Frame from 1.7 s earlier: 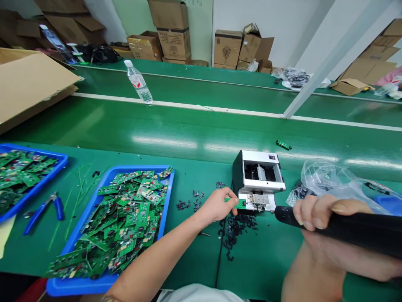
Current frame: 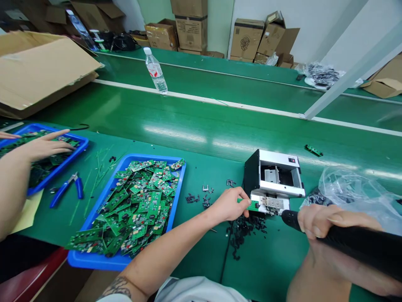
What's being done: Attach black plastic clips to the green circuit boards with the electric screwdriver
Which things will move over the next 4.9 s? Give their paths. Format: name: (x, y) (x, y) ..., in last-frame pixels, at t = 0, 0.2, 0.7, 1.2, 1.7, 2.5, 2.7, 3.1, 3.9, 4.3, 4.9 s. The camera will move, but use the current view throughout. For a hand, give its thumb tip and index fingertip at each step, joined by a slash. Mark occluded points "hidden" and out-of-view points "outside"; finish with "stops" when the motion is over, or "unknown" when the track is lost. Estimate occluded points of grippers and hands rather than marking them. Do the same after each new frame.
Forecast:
black electric screwdriver: (352, 241) (350, 239) (346, 229) (342, 217) (339, 216) (355, 235) (355, 235) (338, 241) (331, 234) (330, 234) (320, 223)
small green circuit board: (251, 205) (251, 205) (251, 206) (252, 206) (252, 207) (250, 206) (250, 206) (248, 206) (249, 206) (249, 206) (242, 205)
left hand: (251, 201)/(249, 205) (251, 202)/(249, 205) (250, 202)/(250, 205) (252, 203)/(250, 206) (251, 203)/(251, 206) (249, 202)/(247, 205) (250, 202)/(248, 206) (248, 202)/(246, 206) (249, 202)/(247, 206) (250, 202)/(247, 205) (239, 202)/(238, 204)
right hand: (389, 268)/(332, 223) (361, 256)/(327, 222) unknown

